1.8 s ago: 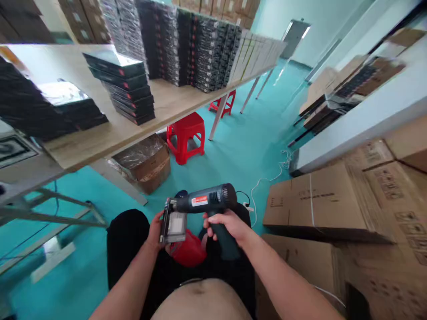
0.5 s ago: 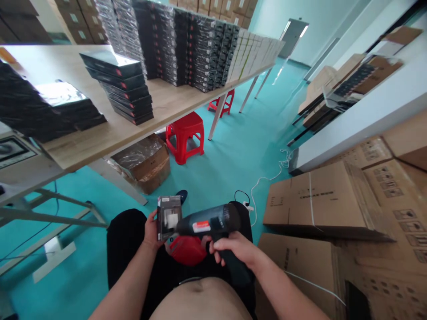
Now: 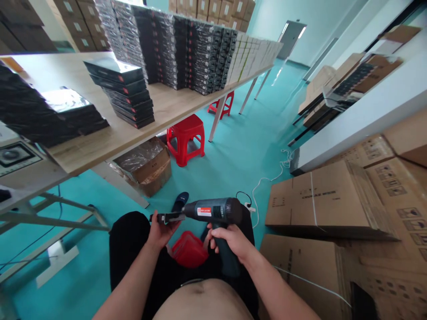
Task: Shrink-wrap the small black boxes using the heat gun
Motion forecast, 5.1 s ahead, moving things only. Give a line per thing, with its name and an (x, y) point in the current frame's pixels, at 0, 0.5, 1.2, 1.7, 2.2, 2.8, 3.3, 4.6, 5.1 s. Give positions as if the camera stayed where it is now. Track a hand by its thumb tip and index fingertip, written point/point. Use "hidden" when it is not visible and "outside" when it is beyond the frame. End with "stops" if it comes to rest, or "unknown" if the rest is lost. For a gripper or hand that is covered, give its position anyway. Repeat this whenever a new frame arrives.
heat gun: (217, 212) (215, 219) (221, 213) (228, 211) (227, 221) (227, 222) (225, 213) (235, 218) (231, 217)
small black box in plastic film: (171, 218) (170, 217) (169, 216) (170, 214) (166, 216) (169, 218) (175, 226) (180, 219) (180, 219)
left hand: (159, 211)/(169, 214) (160, 212)/(169, 214) (160, 212)/(168, 211) (165, 219)/(168, 212) (163, 222)/(164, 216) (162, 221)/(165, 215) (171, 224)/(174, 222) (178, 224)/(176, 214) (178, 224)/(177, 213)
right hand: (214, 235)/(208, 232) (210, 240)/(206, 238) (219, 231)/(214, 228) (226, 227)/(220, 226) (228, 242)/(221, 239) (225, 245)/(218, 241) (227, 231)/(220, 229) (234, 238)/(228, 235) (231, 236)/(225, 232)

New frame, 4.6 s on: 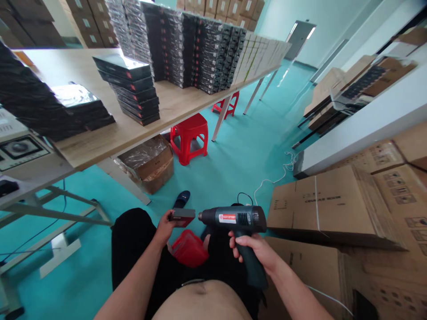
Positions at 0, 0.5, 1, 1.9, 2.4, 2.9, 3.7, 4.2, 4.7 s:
heat gun: (238, 220) (234, 218) (231, 209) (241, 215) (241, 214) (235, 214) (220, 221) (223, 211) (218, 219)
right hand: (237, 240)/(230, 236) (234, 237)/(228, 233) (230, 229)/(223, 225) (242, 234)/(235, 231) (242, 232)/(235, 229) (237, 232)/(231, 229) (219, 243)/(214, 240) (220, 232)/(216, 230) (216, 240)/(212, 238)

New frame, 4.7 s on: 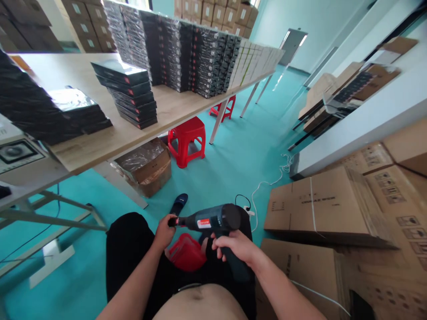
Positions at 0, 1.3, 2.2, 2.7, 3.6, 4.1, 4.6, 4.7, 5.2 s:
heat gun: (215, 220) (222, 215) (219, 207) (214, 236) (216, 201) (210, 202) (224, 212) (222, 217) (203, 224)
small black box in plastic film: (175, 222) (178, 219) (174, 227) (170, 224) (170, 227) (171, 229) (169, 222) (170, 221) (163, 220)
left hand: (173, 227)/(177, 217) (172, 222)/(173, 213) (167, 224)/(167, 222) (163, 221)/(163, 219) (164, 212)/(181, 215) (165, 212)/(178, 215) (161, 211)/(165, 215) stops
right hand: (212, 242)/(209, 240) (221, 233)/(217, 230) (220, 227)/(214, 224) (220, 261)/(212, 256) (215, 219)/(210, 217) (212, 223)/(206, 221) (225, 233)/(218, 231) (221, 237)/(215, 235) (206, 243)/(201, 240)

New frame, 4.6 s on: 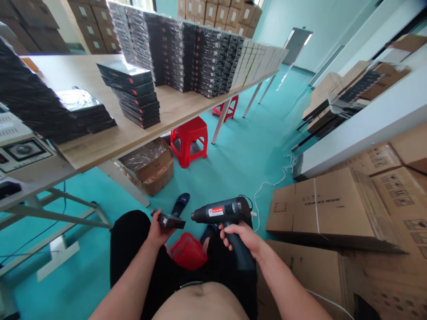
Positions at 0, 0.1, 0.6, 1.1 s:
heat gun: (225, 212) (223, 217) (204, 224) (226, 223)
small black box in plastic film: (171, 221) (172, 220) (166, 219) (171, 212)
right hand: (226, 233)/(220, 231) (222, 237)/(216, 235) (208, 242)/(203, 239) (226, 243)/(219, 240)

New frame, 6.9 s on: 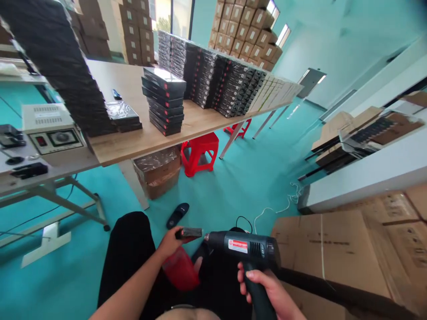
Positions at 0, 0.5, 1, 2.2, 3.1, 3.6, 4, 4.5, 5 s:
heat gun: (248, 249) (237, 247) (246, 243) (243, 252) (248, 252) (243, 255) (244, 242) (227, 245) (221, 237)
small black box in plastic film: (190, 234) (190, 236) (190, 237) (177, 233) (177, 230) (177, 232) (182, 239) (179, 237) (179, 235)
right hand: (247, 272)/(239, 267) (236, 268)/(228, 264) (244, 263)/(237, 260) (245, 278)/(233, 272) (249, 275)/(239, 271) (245, 279)/(235, 275) (244, 260)/(236, 256) (231, 269)/(221, 265) (223, 260)/(215, 255)

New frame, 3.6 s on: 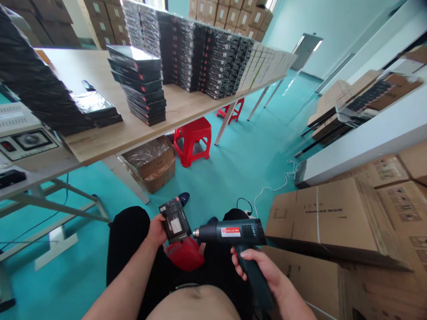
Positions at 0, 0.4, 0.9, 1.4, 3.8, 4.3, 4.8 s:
heat gun: (240, 233) (240, 222) (222, 226) (216, 219) (213, 207) (210, 204) (220, 202)
small black box in plastic film: (175, 220) (181, 226) (178, 224) (178, 223) (177, 229) (176, 228) (175, 225)
left hand: (167, 219)/(171, 214) (176, 224)/(180, 216) (173, 221)/(176, 216) (171, 220)/(172, 217) (170, 213)/(177, 216) (171, 212)/(178, 217) unknown
right hand: (242, 254)/(233, 252) (241, 237)/(233, 235) (227, 248)/(218, 245) (218, 240)/(212, 237) (213, 231)/(208, 228) (209, 224)/(205, 220) (216, 222)/(212, 219)

